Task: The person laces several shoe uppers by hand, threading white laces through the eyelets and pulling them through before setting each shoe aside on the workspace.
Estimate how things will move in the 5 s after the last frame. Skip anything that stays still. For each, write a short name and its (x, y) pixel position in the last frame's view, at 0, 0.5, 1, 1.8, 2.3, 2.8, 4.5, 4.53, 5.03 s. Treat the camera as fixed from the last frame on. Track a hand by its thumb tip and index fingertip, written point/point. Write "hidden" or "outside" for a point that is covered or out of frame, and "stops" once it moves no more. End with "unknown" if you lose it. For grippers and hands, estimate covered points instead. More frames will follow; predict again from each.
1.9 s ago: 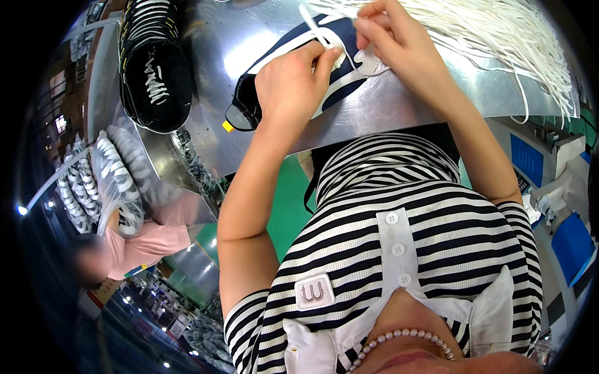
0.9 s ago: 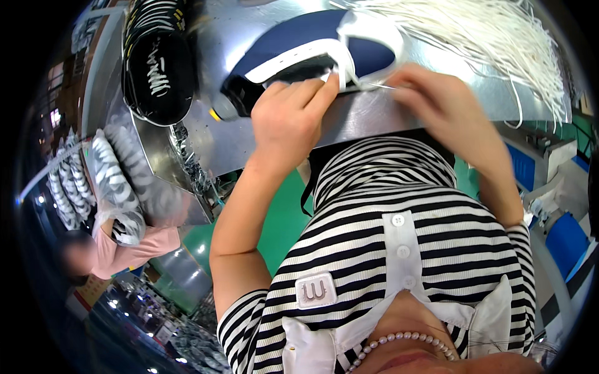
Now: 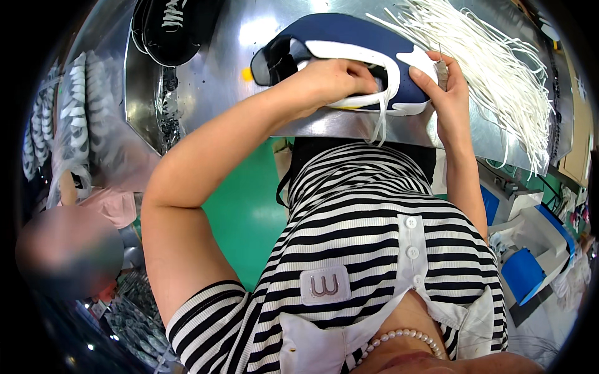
navy and white shoe upper: (342, 61) (350, 61) (359, 62) (389, 74) (359, 69) (365, 71) (380, 73) (377, 73) (369, 71)
white shoelace: (383, 105) (382, 108) (332, 60) (412, 82) (396, 89) (401, 100) (407, 88) (404, 89) (390, 87)
lacing awl with wrapped handle: (442, 71) (440, 80) (452, 82) (451, 82) (423, 69) (421, 83) (420, 42) (426, 45) (401, 116)
left hand: (372, 85)/(369, 87) (366, 81)/(363, 79) (248, 36)/(249, 31) (413, 49)/(418, 44) (380, 46)/(369, 77) (383, 75)/(377, 73) (364, 104)/(365, 97) (366, 102)/(368, 95) (369, 99)/(359, 84)
right hand: (410, 71)/(423, 55) (412, 75)/(420, 62) (427, 74)/(431, 63) (438, 76)/(431, 60) (403, 69)/(403, 58) (411, 86)/(414, 78) (416, 51)/(416, 43) (421, 52)/(420, 44) (399, 119)/(404, 111)

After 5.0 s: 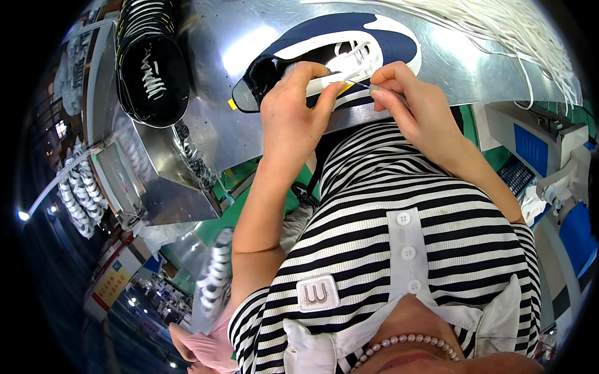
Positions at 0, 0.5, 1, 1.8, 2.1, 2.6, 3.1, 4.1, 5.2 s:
navy and white shoe upper: (326, 58) (323, 58) (324, 68) (321, 75) (329, 70) (344, 66) (338, 57) (313, 35) (326, 42)
white shoelace: (354, 64) (353, 55) (369, 100) (366, 84) (371, 86) (387, 76) (379, 58) (361, 61) (359, 35)
lacing awl with wrapped handle: (379, 90) (361, 82) (366, 73) (362, 43) (374, 66) (418, 56) (427, 62) (403, 123) (393, 70)
left hand: (339, 85)/(323, 76) (350, 95)/(341, 86) (356, 106)/(348, 102) (341, 74)/(318, 53) (340, 76)/(319, 53) (349, 71)/(331, 45) (367, 95)/(347, 63) (334, 61)/(328, 45) (355, 64)/(335, 56)
right hand: (377, 94)/(380, 82) (364, 82)/(370, 76) (358, 83)/(347, 70) (354, 54)/(353, 44) (369, 72)/(375, 63) (403, 63)/(406, 54) (396, 65)/(406, 59) (378, 125)/(382, 119) (379, 69)/(387, 66)

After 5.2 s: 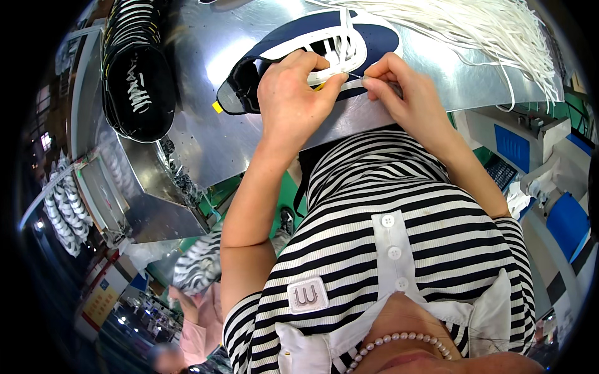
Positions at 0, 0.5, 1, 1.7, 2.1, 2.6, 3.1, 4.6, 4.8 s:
navy and white shoe upper: (314, 56) (313, 67) (309, 77) (329, 65) (322, 78) (315, 76) (314, 78) (324, 69) (320, 72)
white shoelace: (346, 49) (352, 83) (347, 100) (361, 62) (355, 86) (355, 76) (349, 86) (338, 72) (340, 74)
lacing awl with wrapped handle: (379, 82) (402, 93) (406, 68) (412, 19) (382, 46) (368, 42) hidden (352, 121) (392, 108)
left hand: (342, 77)/(322, 70) (340, 104)/(334, 99) (335, 104)/(336, 104) (350, 94)/(342, 63) (320, 70)/(293, 46) (344, 68)/(310, 47) (334, 76)/(314, 52) (314, 48)/(307, 39) (318, 88)/(295, 58)
right hand: (365, 82)/(373, 78) (392, 86)/(394, 77) (355, 82)/(353, 72) (388, 21)/(383, 9) (361, 60)/(351, 52) (347, 50)/(348, 35) (353, 71)/(354, 57) (344, 124)/(329, 116) (364, 112)/(359, 104)

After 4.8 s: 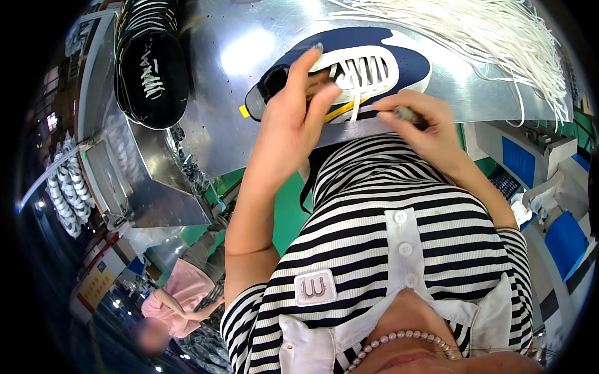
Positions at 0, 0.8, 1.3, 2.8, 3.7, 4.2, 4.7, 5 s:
navy and white shoe upper: (339, 73) (327, 71) (325, 71) (249, 127) (149, 93) stops
white shoelace: (358, 77) (349, 71) (348, 70) (278, 125) (148, 91) stops
lacing awl with wrapped handle: (407, 115) (375, 92) (386, 102) (365, 59) (368, 11) (346, 25) (322, 42) (335, 42)
navy and white shoe upper: outside outside outside outside outside (291, 91) (282, 94) (287, 80)
white shoelace: hidden hidden hidden hidden (342, 13) (565, 95) (353, 130) (336, 112)
left hand: (336, 89)/(314, 57) (348, 100)/(331, 85) (352, 102)/(338, 87) (216, 147)/(222, 117) outside (355, 98)/(383, 95) (267, 105)/(264, 105) (282, 49)/(318, 59)
right hand: (379, 117)/(374, 108) (356, 95)/(359, 94) (375, 104)/(381, 101) (371, 64)/(362, 58) (362, 18)/(363, 13) unknown

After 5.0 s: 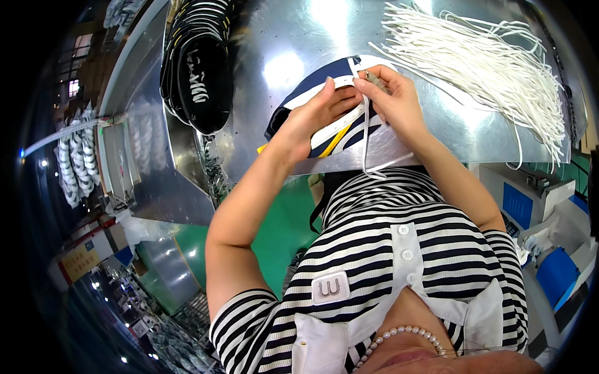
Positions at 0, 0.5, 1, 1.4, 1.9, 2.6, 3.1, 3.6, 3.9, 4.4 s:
lacing awl with wrapped handle: (375, 81) (394, 102) (392, 106) (411, 91) (433, 74) (400, 114) (439, 144) (431, 111) (449, 196) (433, 87)
navy and white shoe upper: (328, 105) (333, 97) (339, 99) (334, 126) (344, 95) (345, 76) (371, 47) (385, 28) (347, 24) (374, 100)
white shoelace: (366, 140) (385, 140) (388, 133) (383, 138) (384, 134) (385, 114) (408, 96) (420, 92) (422, 99) (414, 109)
left hand: (332, 78)/(356, 92) (361, 96)/(369, 95) (363, 101)/(368, 99) (376, 115)/(377, 106) (359, 101)/(369, 100) (362, 107)/(359, 95) (365, 72)/(361, 55) (374, 77)/(375, 56) (356, 57)/(347, 35) (392, 114)/(387, 98)
right hand: (357, 84)/(356, 85) (373, 105)/(372, 108) (391, 110)/(391, 103) (386, 105)/(391, 96) (408, 83)/(409, 65) (384, 119)/(389, 121) (415, 153)/(414, 119) (410, 123)/(398, 118) (439, 200)/(442, 192) (413, 88)/(409, 75)

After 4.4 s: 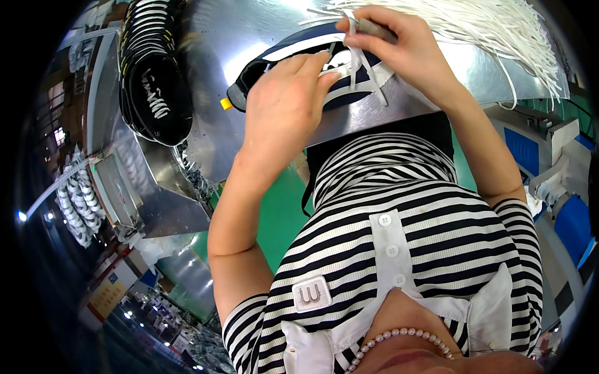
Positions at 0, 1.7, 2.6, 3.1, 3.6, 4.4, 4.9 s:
lacing awl with wrapped handle: (374, 30) (412, 28) (418, 43) (411, 40) (404, 37) (404, 63) (412, 69)
navy and white shoe upper: (314, 65) (311, 61) (322, 63) (342, 56) (342, 51) (331, 64) (337, 66)
white shoelace: (360, 61) (361, 99) (366, 103) (365, 90) (389, 66) (381, 83) (390, 99)
left hand: (334, 75)/(326, 59) (331, 74)/(334, 78) (277, 69)/(276, 62) (294, 105)/(291, 96) (357, 46)/(346, 37) (354, 56)/(354, 59) (367, 67)/(373, 76)
right hand: (351, 39)/(343, 26) (378, 41)/(391, 20) (384, 54)/(398, 34) (409, 53)/(424, 28) (384, 44)/(379, 40) (386, 60)/(389, 56) (379, 61)/(381, 59)

